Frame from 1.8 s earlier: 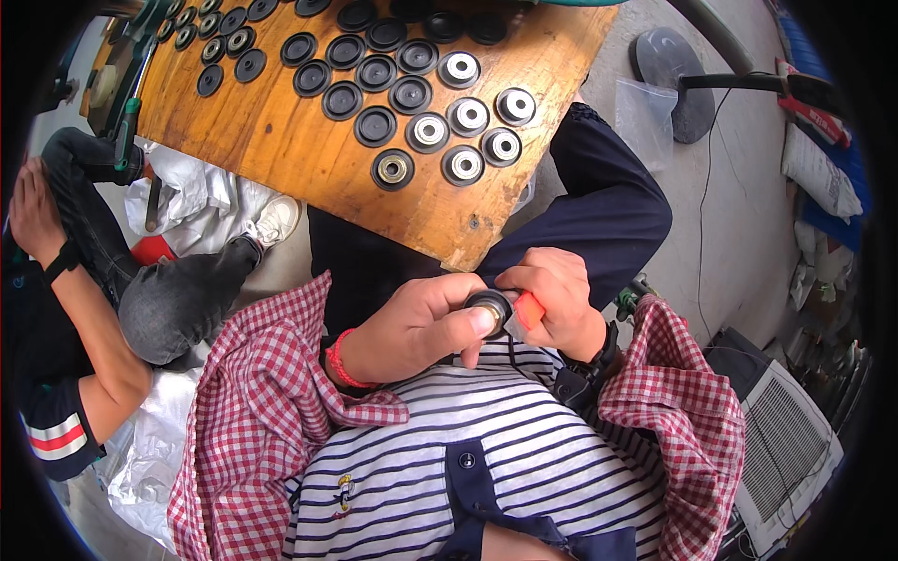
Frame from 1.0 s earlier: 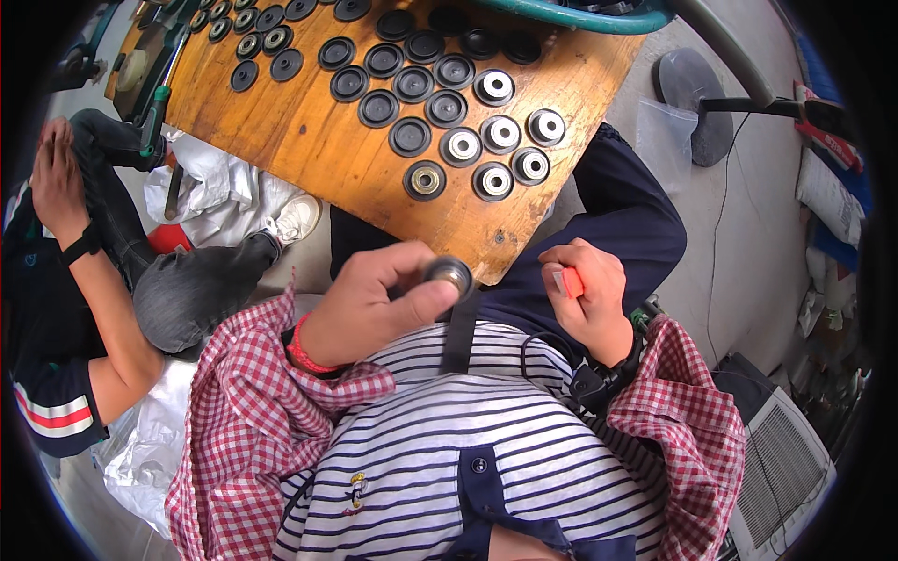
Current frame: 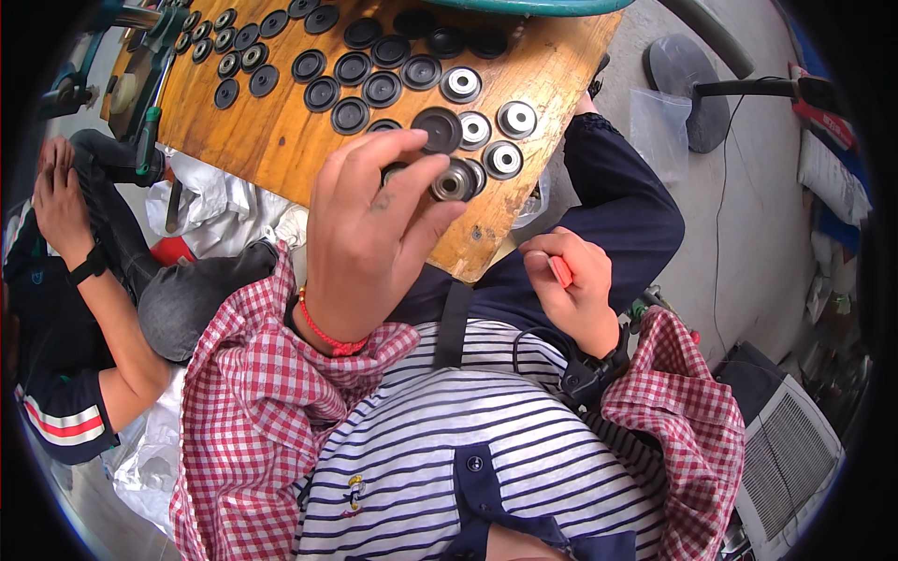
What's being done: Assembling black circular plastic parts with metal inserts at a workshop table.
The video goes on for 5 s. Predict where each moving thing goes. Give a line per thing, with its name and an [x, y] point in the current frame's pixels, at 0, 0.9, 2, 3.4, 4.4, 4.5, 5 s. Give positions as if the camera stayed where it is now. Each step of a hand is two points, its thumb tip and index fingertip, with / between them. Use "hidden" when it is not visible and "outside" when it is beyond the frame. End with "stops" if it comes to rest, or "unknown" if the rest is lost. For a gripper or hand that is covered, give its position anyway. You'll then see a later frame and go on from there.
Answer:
orange utility knife: [560, 271] [546, 258] [541, 315] [553, 311] [532, 231] [532, 231] [529, 237]
black wheel with metal insert: [450, 182] [459, 244] [494, 306] [487, 321] hidden hidden [436, 210]
black plastic cap: [436, 130] [499, 194] [499, 194] [499, 194] [501, 207] stops
left hand: [444, 206]/[436, 161] [465, 267]/[448, 216] [478, 314]/[491, 278] [483, 335]/[497, 302] [455, 248]/[458, 224] [453, 246]/[456, 223] [450, 238]/[447, 216]
right hand: [525, 266]/[527, 252] [520, 273]/[502, 231] [521, 343]/[525, 281] [517, 331]/[518, 294] [496, 235]/[524, 190] [496, 234]/[523, 190] [493, 240]/[517, 196]

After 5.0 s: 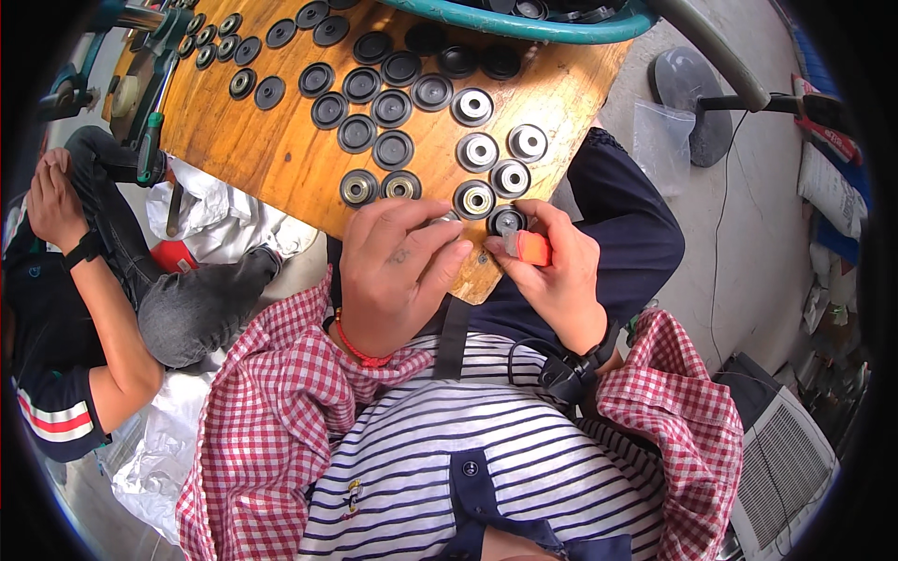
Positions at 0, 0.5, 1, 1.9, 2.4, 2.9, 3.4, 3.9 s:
orange utility knife: [530, 248] [524, 253] [533, 258] [539, 293] [541, 275] [532, 309] [547, 264] [527, 257]
black wheel with metal insert: [478, 151] [475, 143] [455, 147] [487, 289] [498, 334] [489, 317] [413, 263] [399, 219]
left hand: [455, 248]/[454, 227] [464, 180]/[488, 145] [454, 163]/[458, 136] [485, 290]/[494, 279] [500, 340]/[512, 331] [492, 333]/[507, 328] [426, 273]/[418, 255] [425, 243]/[393, 198]
right hand: [495, 251]/[519, 209] [494, 248]/[511, 210] [510, 246]/[520, 213] [513, 319]/[519, 265] [517, 295]/[526, 262] [509, 342]/[514, 291] [513, 272]/[533, 228] [512, 261]/[525, 215]

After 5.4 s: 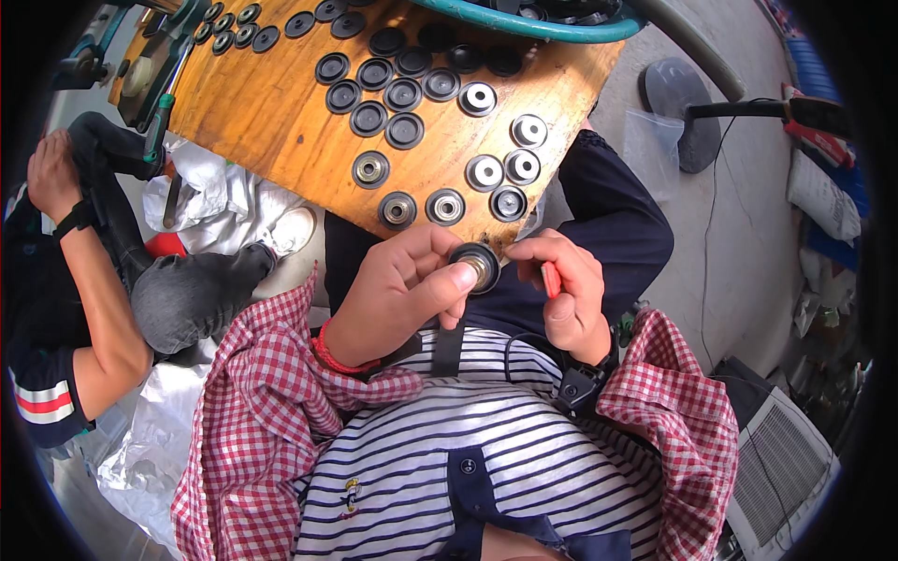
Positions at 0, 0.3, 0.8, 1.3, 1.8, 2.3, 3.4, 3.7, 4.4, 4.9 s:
orange utility knife: [550, 279] [525, 290] [528, 312] [543, 263] [531, 228] [518, 267] [604, 142] [603, 88] [600, 79] [598, 71]
black wheel with metal insert: [473, 268] [481, 275] [480, 306] [489, 318] [348, 182] [340, 170] hidden hidden [409, 125] [409, 125]
black wheel with metal insert: [445, 206] [445, 206] [445, 206] [445, 206] [445, 206] [445, 206] [469, 194] [463, 185] [439, 156] [439, 156]
black wheel with metal insert: [397, 210] [397, 210] [397, 210] [397, 210] [397, 210] [397, 210] [463, 232] [456, 221] [427, 198] [427, 198]
black plastic cap: [508, 203] [508, 203] [508, 203] [508, 203] [508, 203] [498, 233] [428, 125] stops
left hand: [467, 272]/[469, 266] [474, 276]/[479, 279] [476, 307]/[479, 315] [487, 323]/[488, 321] [355, 182]/[351, 198] [413, 250]/[339, 170] [488, 250]/[474, 176] [483, 252]/[464, 178] [412, 31]/outside [205, 124]/[195, 82]
right hand: [538, 306]/[518, 253] [497, 317]/[507, 269] [508, 342]/[507, 285] [523, 279]/[520, 258] [495, 238]/[524, 191] [504, 262]/[511, 224] [568, 132]/[577, 112] [607, 93]/[629, 74] [513, 53]/[567, 24] [588, 87]/[597, 81]

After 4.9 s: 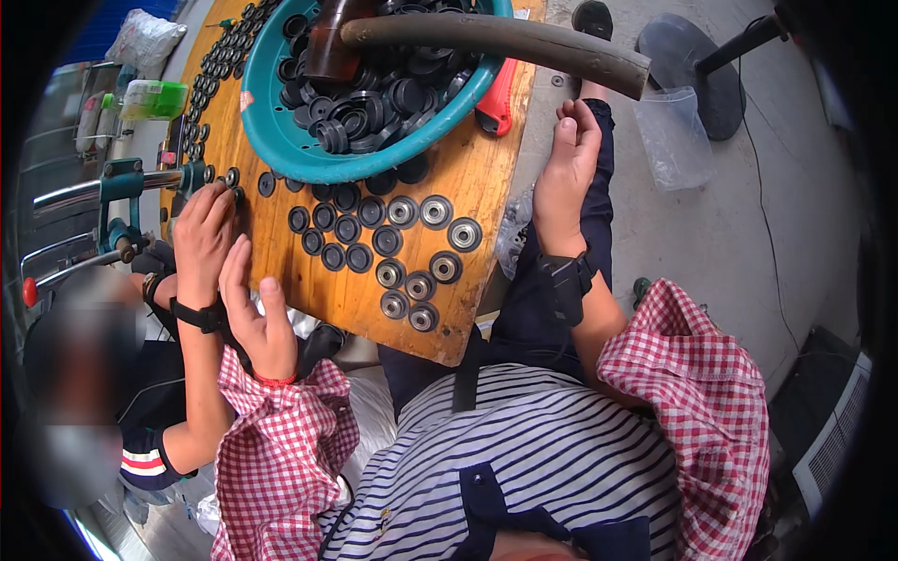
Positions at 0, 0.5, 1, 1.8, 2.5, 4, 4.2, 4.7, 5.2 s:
handful of metal bearings: hidden hidden hidden hidden [544, 322] [436, 351] stops
left hand: [266, 277]/[244, 246] [409, 372]/[386, 336] [425, 422]/[407, 405] [432, 389]/[420, 362] [487, 311]/[536, 304] [419, 325]/[466, 309] [426, 328]/[461, 294] [395, 319]/[467, 296] [396, 315]/[470, 301]
right hand: [563, 122]/[574, 105] [536, 240]/[530, 242] [568, 204]/[564, 207] [543, 214]/[540, 215] [529, 336]/[530, 312] [507, 274]/[497, 243] [505, 275]/[491, 246] [503, 275]/[489, 246] [447, 353]/[427, 324]

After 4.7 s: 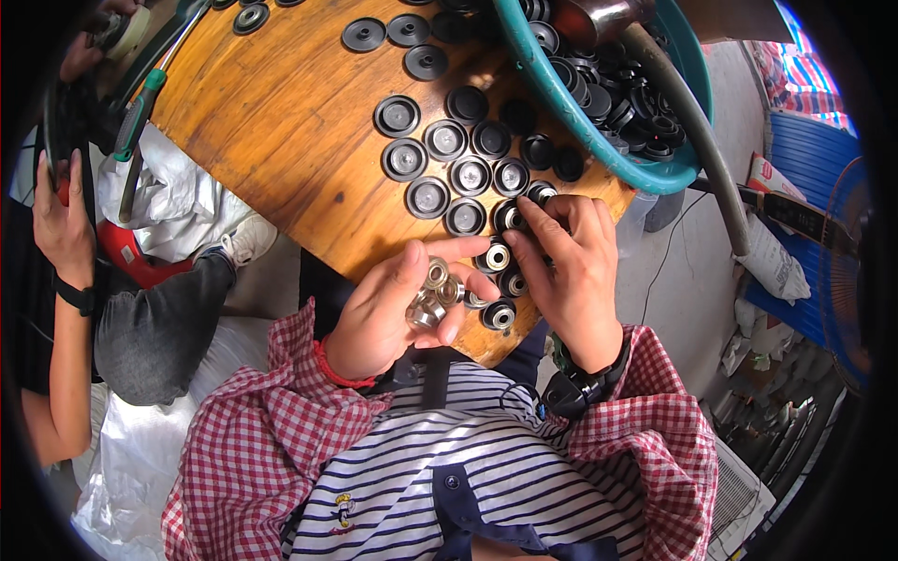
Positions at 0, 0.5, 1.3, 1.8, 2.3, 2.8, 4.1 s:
handful of metal bearings: [434, 295] [435, 292] [438, 323] [431, 297] [440, 310] [431, 321] [404, 316]
metal bearing: hidden hidden hidden hidden hidden [449, 274] [475, 197]
left hand: [404, 231]/[479, 245] [406, 228]/[481, 251] [449, 264]/[483, 308] [415, 235]/[474, 248] [435, 238]/[481, 237] [435, 247]/[483, 240] [398, 238]/[444, 237]
right hand: [518, 241]/[527, 204] [441, 299]/[449, 253] [477, 233]/[487, 198] [477, 247]/[488, 207] [451, 294]/[452, 256] [466, 275]/[466, 245] [483, 218]/[488, 180]

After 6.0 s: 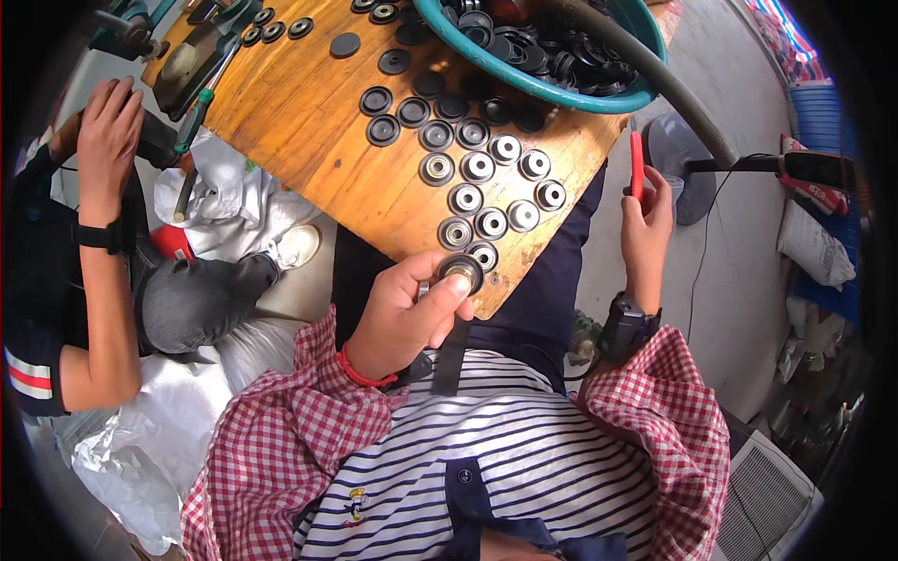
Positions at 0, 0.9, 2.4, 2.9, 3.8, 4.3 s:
orange utility knife: [636, 168] [524, 336] [607, 178] stops
handful of metal bearings: [424, 290] hidden [404, 288] [423, 286] [457, 282] [454, 263]
black wheel with metal insert: [459, 273] [482, 328] [418, 205] stops
left hand: [455, 273]/[464, 285] [479, 328]/[478, 344] [406, 253]/[431, 241] [467, 291]/[484, 262] [457, 282]/[472, 238] [447, 269]/[470, 238]
right hand: [632, 186]/[641, 169] [512, 358]/[522, 325] [592, 191]/[596, 169] [506, 278]/[508, 243] [532, 197]/[540, 174] [503, 202]/[511, 159]

